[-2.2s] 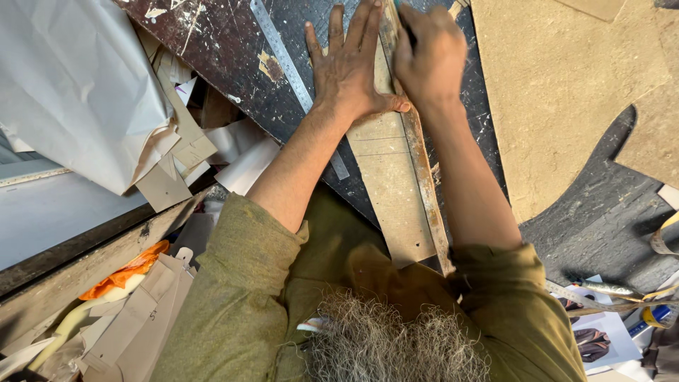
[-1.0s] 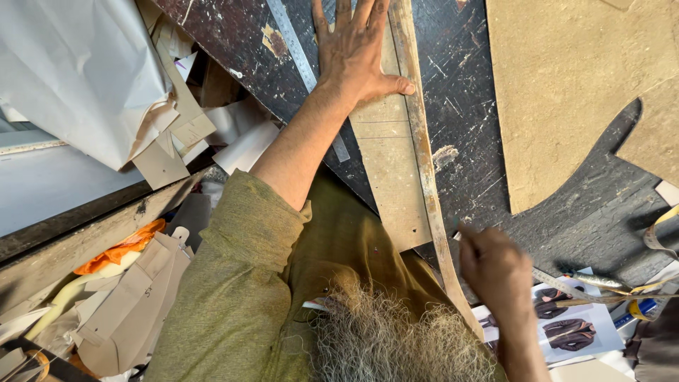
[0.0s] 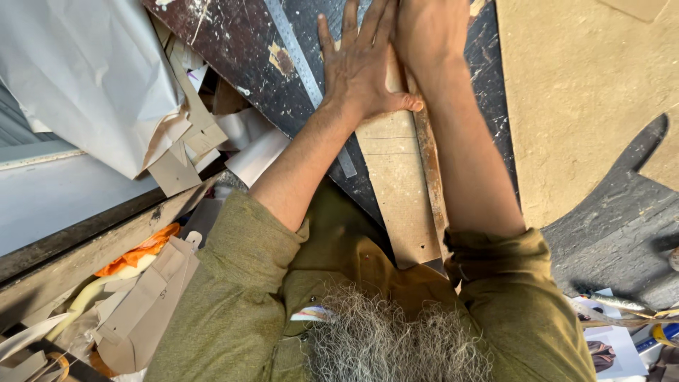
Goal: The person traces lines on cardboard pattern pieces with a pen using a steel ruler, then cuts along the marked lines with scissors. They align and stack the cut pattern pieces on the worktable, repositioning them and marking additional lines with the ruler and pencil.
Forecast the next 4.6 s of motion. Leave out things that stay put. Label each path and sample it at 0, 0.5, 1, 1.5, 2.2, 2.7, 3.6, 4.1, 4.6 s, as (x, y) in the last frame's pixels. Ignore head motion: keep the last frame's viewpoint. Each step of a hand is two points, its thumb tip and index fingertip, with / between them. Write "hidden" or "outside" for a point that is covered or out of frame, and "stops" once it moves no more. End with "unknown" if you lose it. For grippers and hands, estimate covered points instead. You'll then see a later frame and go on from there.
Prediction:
narrow cardboard pattern with ruled lines: (389, 142) (389, 142) (389, 142) (389, 142) (386, 135) (356, 166) outside outside (463, 40)
long curved wooden ruler: (426, 143) (423, 122) (427, 138) (439, 114) (618, 168) stops
teal utility knife: (433, 100) (446, 183) (464, 215) (479, 242) (592, 264) stops
thin cardboard offcut strip: hidden (420, 50) (420, 50) (420, 50) (420, 50) (420, 50) (584, 143) hidden hidden
left hand: (410, 114)/(390, 2) (410, 106)/outside (409, 101)/outside (407, 119)/(383, 53) (386, 235)/(387, 230) (352, 197)/(344, 170) (336, 83)/(339, 32) (369, 67)/(375, 20) (390, 121)/(396, 72)
right hand: (403, 4)/outside (449, 193)/(443, 178) (454, 250)/(455, 241) (466, 247)/(490, 240) (448, 222)/(456, 204) (384, 181)/(378, 174) (575, 158)/(570, 158) (661, 331)/(665, 303) (428, 171)/(431, 170)

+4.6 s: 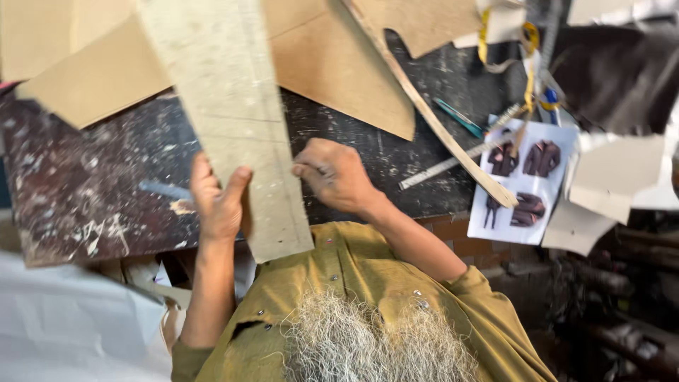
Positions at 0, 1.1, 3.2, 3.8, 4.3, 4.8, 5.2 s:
narrow cardboard pattern with ruled lines: (228, 106) (204, 148) (184, 107) (246, 138) (216, 35) outside outside
red-handled scissors: hidden hidden hidden (379, 136) (368, 135) (356, 144) (358, 143)
left hand: (249, 168)/(230, 147) (222, 202)/(190, 176) (226, 185)/(182, 173) (262, 186)/(232, 159) (246, 110)/(195, 61) (251, 98)/(166, 27) (264, 99)/(178, 31)
right hand: (298, 169)/(300, 166) (521, 153)/(560, 139) unknown

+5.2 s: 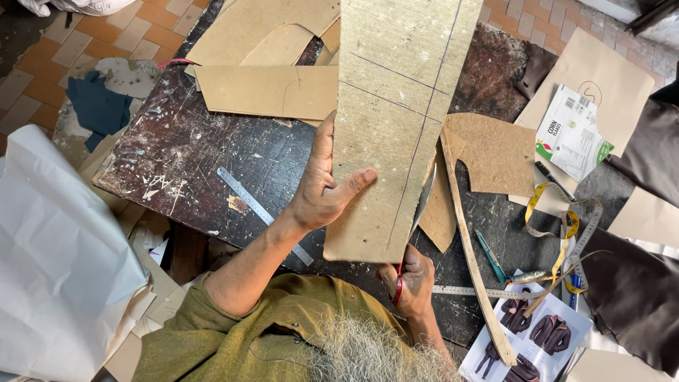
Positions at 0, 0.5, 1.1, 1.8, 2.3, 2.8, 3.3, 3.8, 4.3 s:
narrow cardboard pattern with ruled lines: (395, 95) (409, 114) (414, 125) (327, 202) (327, 171) stops
red-handled scissors: (410, 239) (421, 232) (411, 261) (456, 239) (455, 240) (453, 238) stops
long tapered cardboard pattern: (302, 92) (302, 92) (302, 92) (302, 92) (329, 119) (356, 121) (327, 258) (349, 213) (311, 227)
left hand: (374, 174)/(347, 109) (381, 189)/(358, 124) (384, 197)/(368, 138) (290, 212)/(316, 185) (291, 137)/(302, 91) (281, 143)/(299, 93) (234, 242)/(238, 237) (201, 182)/(196, 174) (200, 199)/(195, 177)
right hand: (381, 264)/(381, 254) (394, 261)/(396, 246) (391, 259)/(391, 246) (443, 262)/(460, 264) (449, 274)/(459, 258) (435, 266)/(464, 247) (433, 255)/(437, 258) (477, 268)/(459, 259) (394, 280)/(415, 250)

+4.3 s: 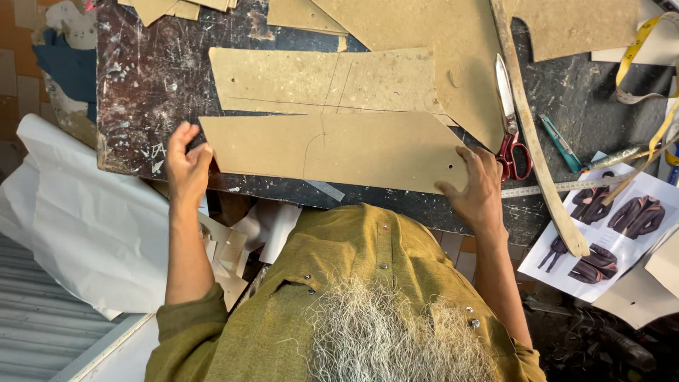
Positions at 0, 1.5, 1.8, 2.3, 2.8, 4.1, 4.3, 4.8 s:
long curved wooden ruler: (520, 95) (520, 95) (520, 95) (549, 78) (580, 80) stops
red-handled scissors: (510, 125) (510, 125) (510, 125) (535, 93) (578, 99) stops
long tapered cardboard pattern: (334, 149) (352, 140) (349, 139) (355, 139) (368, 176) stops
wide cardboard sleeve pattern with curved end: (424, 27) (424, 27) (424, 27) (424, 27) (443, 12) (333, 107) (333, 107) (342, 116)
left hand: (208, 149)/(192, 126) (228, 117)/(211, 103) (228, 119)/(214, 105) (273, 132)/(227, 104) (298, 141)/(242, 98) (233, 121)/(215, 97) (239, 121)/(215, 97) (240, 120)/(222, 98)
right hand: (438, 189)/(461, 150) (437, 200)/(463, 160) (440, 202)/(464, 163) (530, 122)/(535, 93) (469, 132)/(531, 100) (463, 153)/(467, 142) (467, 157)/(475, 149) (473, 154)/(477, 150)

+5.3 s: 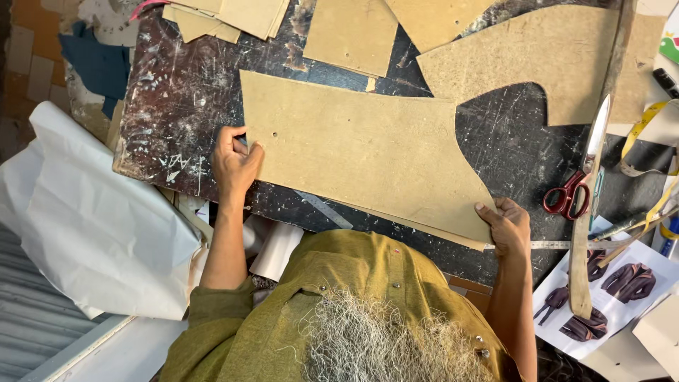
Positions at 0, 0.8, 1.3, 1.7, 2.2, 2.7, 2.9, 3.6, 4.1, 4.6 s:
left hand: (257, 145)/(244, 132) (248, 151)/(235, 138) (243, 178)/(244, 153) (244, 172)/(244, 150) (255, 173)/(247, 153) (253, 173)/(246, 156) (250, 172)/(245, 159) stops
right hand: (478, 203)/(483, 203) (505, 226)/(521, 221) (470, 246)/(493, 226) stops

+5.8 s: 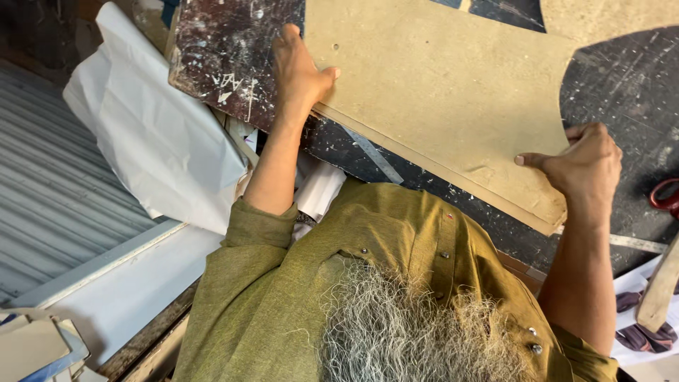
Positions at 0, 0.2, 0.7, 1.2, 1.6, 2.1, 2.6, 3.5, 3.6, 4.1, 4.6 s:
narrow cardboard pattern with ruled lines: hidden hidden hidden hidden hidden (410, 106) (429, 108) (418, 135) stops
long tapered cardboard pattern: (430, 167) (430, 167) (430, 167) (423, 168) (417, 169) (521, 89) (522, 82) (510, 72) (503, 75) (518, 76) (515, 74)
wide cardboard sleeve pattern with curved end: (437, 98) (439, 98) (440, 94) (442, 95) (462, 87) (344, 96) (370, 112) (370, 74) stops
left hand: (336, 71)/(294, 30) (335, 71)/(292, 31) (340, 69)/(298, 36) (342, 65)/(299, 35) (341, 64)/(296, 18) (305, 36)/(308, 16) (336, 53)/(324, 18) (328, 58)/(318, 45) (337, 49)/(332, 24) (332, 46)/(330, 28) (332, 50)/(331, 33)
right hand: (518, 161)/(570, 143) (519, 163)/(562, 145) (519, 152)/(576, 135) (523, 147)/(554, 133) (548, 154)/(569, 115) (555, 145)/(544, 138) (574, 174)/(588, 138) (608, 162)/(630, 147) (616, 163)/(632, 144) (667, 137)/outside (654, 146)/outside

